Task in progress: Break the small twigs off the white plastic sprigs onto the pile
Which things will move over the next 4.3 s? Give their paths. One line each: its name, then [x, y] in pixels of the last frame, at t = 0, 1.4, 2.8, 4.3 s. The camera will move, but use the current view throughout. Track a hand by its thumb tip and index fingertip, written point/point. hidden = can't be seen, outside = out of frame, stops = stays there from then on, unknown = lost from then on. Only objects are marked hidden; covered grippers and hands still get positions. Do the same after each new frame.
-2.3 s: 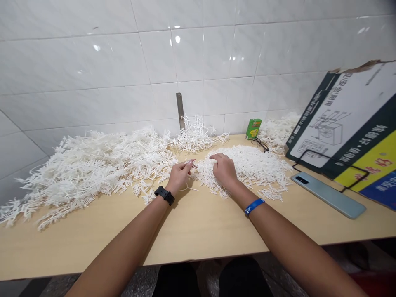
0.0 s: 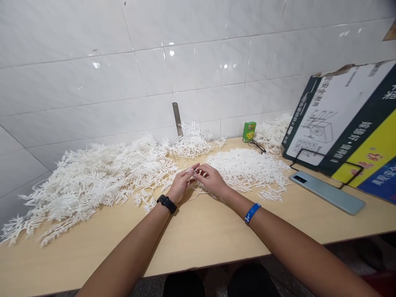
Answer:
white plastic sprig: [194, 176] [195, 175] [178, 168] [199, 168]
left hand: [194, 169]/[200, 166] [196, 169]/[201, 169] [174, 159]/[180, 159] [196, 171]/[199, 167]
right hand: [195, 174]/[193, 173] [196, 175]/[196, 179] [209, 168]/[201, 163] [206, 161]/[204, 166]

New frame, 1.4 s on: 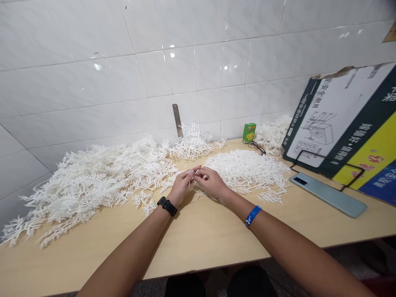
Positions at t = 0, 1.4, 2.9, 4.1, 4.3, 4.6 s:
white plastic sprig: [194, 177] [178, 170] [198, 170] [193, 177] [197, 177] [197, 170]
left hand: [195, 171]/[201, 171] [173, 160]/[180, 161] [195, 173]/[198, 168] [194, 180]/[198, 184] [198, 180]/[198, 182] [196, 173]/[195, 177]
right hand: [195, 177]/[195, 180] [209, 170]/[200, 164] [206, 163]/[203, 168] [194, 179]/[195, 181] [198, 175]/[201, 182] [203, 168]/[209, 177]

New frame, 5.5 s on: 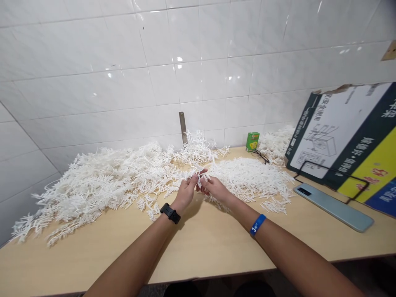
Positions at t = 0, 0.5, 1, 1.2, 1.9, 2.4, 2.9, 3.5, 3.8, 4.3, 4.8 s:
white plastic sprig: [201, 177] [204, 179] [198, 180] [189, 180] [191, 175] [195, 176] [201, 180] [190, 179] [189, 177] [198, 181] [182, 175]
left hand: [198, 173]/[207, 172] [199, 176]/[213, 185] [196, 172]/[203, 187] [186, 168]/[194, 179] [189, 170]/[196, 168] [192, 171]/[199, 168] [200, 176]/[207, 173] [187, 168]/[196, 175] [189, 169]/[196, 168] [198, 175]/[205, 173] [184, 167]/[188, 175]
right hand: [199, 179]/[199, 189] [198, 183]/[200, 197] [196, 184]/[202, 197] [193, 191]/[198, 204] [206, 175]/[210, 187] [215, 174]/[209, 167] [197, 181]/[199, 191] [193, 195]/[195, 205] [215, 175]/[209, 173] [199, 179]/[200, 188] [198, 190]/[200, 198]

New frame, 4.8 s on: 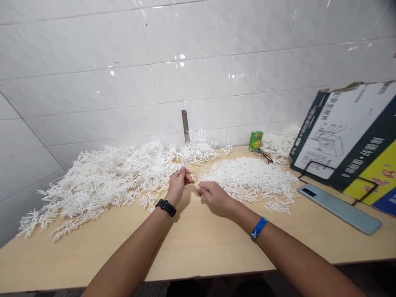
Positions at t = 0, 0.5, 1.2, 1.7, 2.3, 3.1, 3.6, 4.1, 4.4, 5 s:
white plastic sprig: [185, 173] [192, 175] [193, 176] [198, 177] [214, 180] [221, 180] [199, 177] [184, 173] [193, 176] [196, 179]
left hand: [187, 165]/[191, 174] [196, 171]/[199, 169] [198, 173]/[202, 173] [205, 181]/[201, 190] [211, 183]/[214, 189] [223, 203]/[219, 171] [198, 173]/[199, 178] [189, 169]/[184, 170] [190, 170]/[191, 171] [195, 169]/[193, 173]
right hand: [200, 188]/[203, 197] [217, 171]/[214, 174] [216, 169]/[218, 179] [206, 177]/[204, 177] [224, 162]/[223, 162] [221, 163]/[220, 161] [211, 171]/[210, 170] [204, 179]/[203, 180] [199, 187]/[198, 189] [204, 179]/[203, 187]

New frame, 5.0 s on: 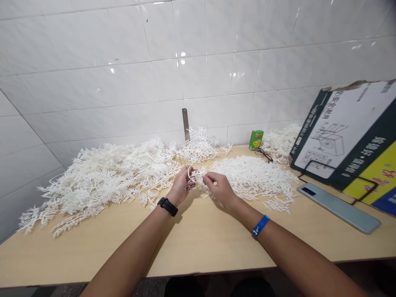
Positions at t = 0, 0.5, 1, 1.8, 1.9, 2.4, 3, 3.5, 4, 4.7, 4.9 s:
white plastic sprig: hidden hidden hidden [209, 185] [201, 177] [200, 175] [202, 176] [201, 178] [203, 178] stops
left hand: [195, 167]/[193, 171] [200, 175]/[201, 173] [198, 171]/[204, 170] [207, 179]/[197, 189] [203, 176]/[197, 186] [199, 172]/[198, 177] [202, 174]/[199, 174] [203, 178]/[198, 176] [208, 180]/[202, 173] [206, 179]/[203, 177] [206, 179]/[205, 179]
right hand: [204, 177]/[203, 184] [198, 184]/[197, 180] [206, 174]/[211, 185] [236, 157]/[231, 165] [229, 161]/[224, 165] [216, 171]/[212, 174] [207, 175]/[207, 174] [203, 178]/[205, 179] [204, 179]/[202, 179] [208, 177]/[207, 178] [208, 176]/[208, 178]

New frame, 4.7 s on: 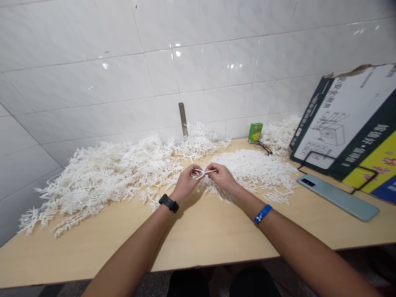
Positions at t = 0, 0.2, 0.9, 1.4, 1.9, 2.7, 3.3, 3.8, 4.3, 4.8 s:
white plastic sprig: [202, 173] [203, 173] [204, 174] [195, 172] [199, 175] [202, 171] [195, 169] [193, 170] [194, 170] [199, 170]
right hand: [207, 172]/[206, 174] [207, 171]/[207, 173] [207, 171]/[207, 174] [219, 167]/[211, 165] [207, 170]/[208, 176] [208, 167]/[206, 172] [204, 169]/[204, 174] [202, 172]/[201, 175] [201, 175]/[198, 176] [206, 171]/[203, 173]

